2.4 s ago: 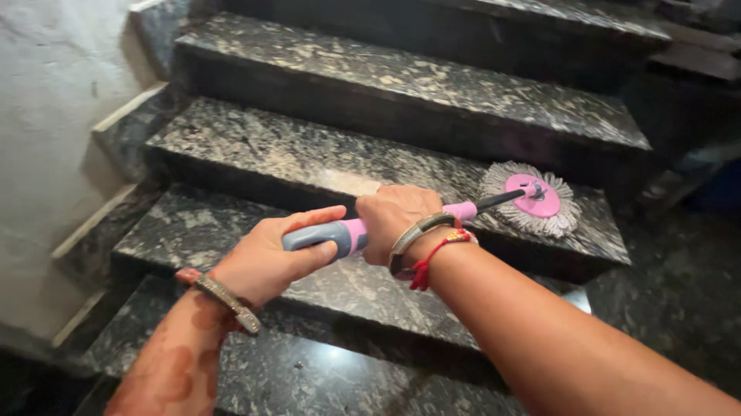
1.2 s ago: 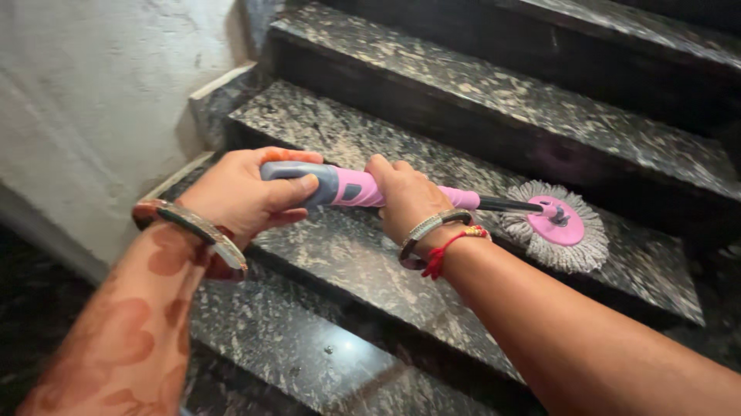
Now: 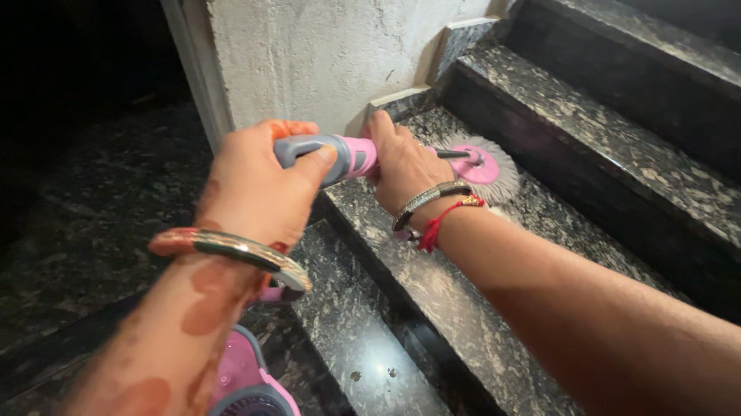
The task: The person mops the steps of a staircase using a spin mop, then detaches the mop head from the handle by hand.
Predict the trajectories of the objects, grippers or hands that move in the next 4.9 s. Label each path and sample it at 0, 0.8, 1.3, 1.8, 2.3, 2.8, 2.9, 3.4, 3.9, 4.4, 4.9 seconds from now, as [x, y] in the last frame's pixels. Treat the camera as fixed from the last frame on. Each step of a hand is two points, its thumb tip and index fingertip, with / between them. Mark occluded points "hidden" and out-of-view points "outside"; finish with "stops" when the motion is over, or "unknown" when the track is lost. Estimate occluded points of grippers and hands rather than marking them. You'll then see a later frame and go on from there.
pink and grey spin mop: [433, 155] [419, 147] [431, 134] [450, 145] [466, 150] [496, 199] [509, 208] [569, 252] [639, 312] [735, 374] outside
left hand: [331, 150]/[311, 135] [411, 171]/[383, 154] [401, 159]/[363, 134] [426, 194]/[405, 133] [370, 185]/[358, 97] [352, 195]/[334, 94] [360, 199]/[347, 101] [406, 215]/[407, 125] [471, 259]/[478, 182] [553, 306]/[567, 244] [626, 359]/[631, 328]
right hand: [377, 170]/[374, 135] [401, 185]/[392, 151] [388, 183]/[376, 144] [405, 201]/[392, 173] [372, 188]/[371, 158] [380, 210]/[382, 185] [389, 212]/[393, 192] [435, 232]/[441, 215] [504, 277]/[507, 265] [591, 329]/[599, 320] [649, 384]/[668, 365]

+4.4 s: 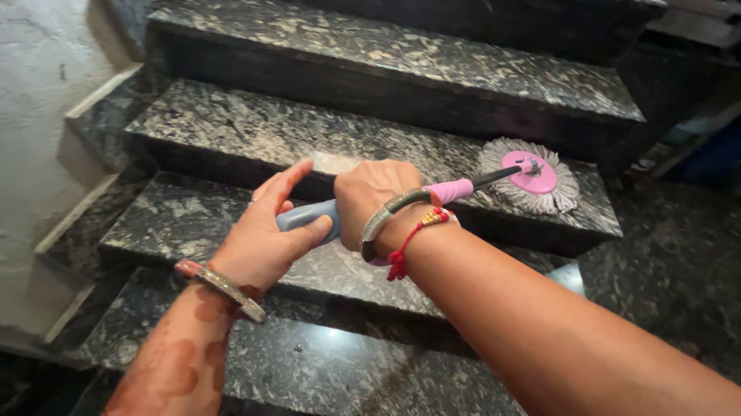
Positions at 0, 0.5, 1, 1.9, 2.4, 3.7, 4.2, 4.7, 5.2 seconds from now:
pink and grey spin mop: [454, 191] [505, 189] [479, 195] [277, 194] [270, 191] [495, 194] [496, 197] [442, 201] [361, 201]
left hand: [327, 229]/[309, 166] [401, 227]/[397, 198] [368, 221]/[367, 197] outside outside [383, 235]/[334, 185] [372, 215]/[339, 201] [287, 186]/[275, 194] [38, 177]/[101, 215]
right hand: [361, 227]/[366, 213] [423, 233]/[428, 208] [407, 216]/[416, 198] [187, 224]/[158, 206] [163, 230]/[153, 209] [436, 224]/[436, 207] [425, 228]/[431, 203] [369, 216]/[371, 197] [277, 213]/[266, 199]

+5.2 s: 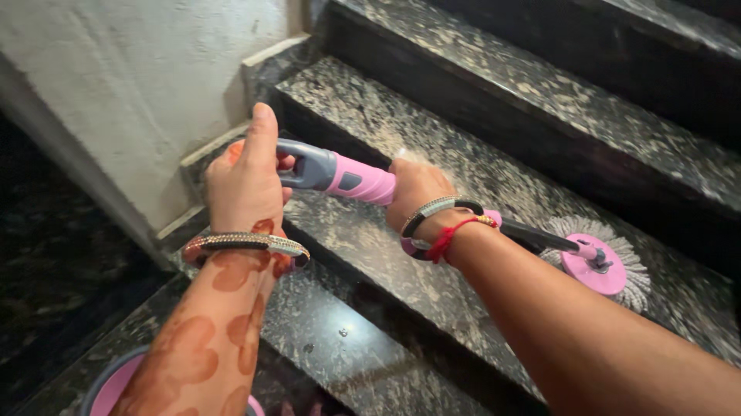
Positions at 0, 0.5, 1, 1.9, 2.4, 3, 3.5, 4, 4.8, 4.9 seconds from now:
pink and grey spin mop: [491, 221] [421, 188] [336, 170] [177, 157] [230, 118] [258, 92] [205, 101] [262, 61] [201, 85] [230, 90]
left hand: [261, 106]/[281, 151] [90, 108]/[143, 150] outside/[6, 227] [14, 175]/[78, 201] [160, 135]/[180, 149] [221, 91]/[212, 123] [217, 78]/[197, 111] outside/[234, 29] [155, 42]/[153, 33] [204, 61]/[192, 49]
right hand: [400, 202]/[393, 185] [315, 183]/[304, 165] [244, 182]/[223, 163] [203, 181]/[180, 139] [227, 165]/[199, 112] [286, 175]/[272, 96] [193, 121]/[182, 73] [310, 183]/[304, 112] [193, 106]/[179, 75] [212, 103]/[196, 66]

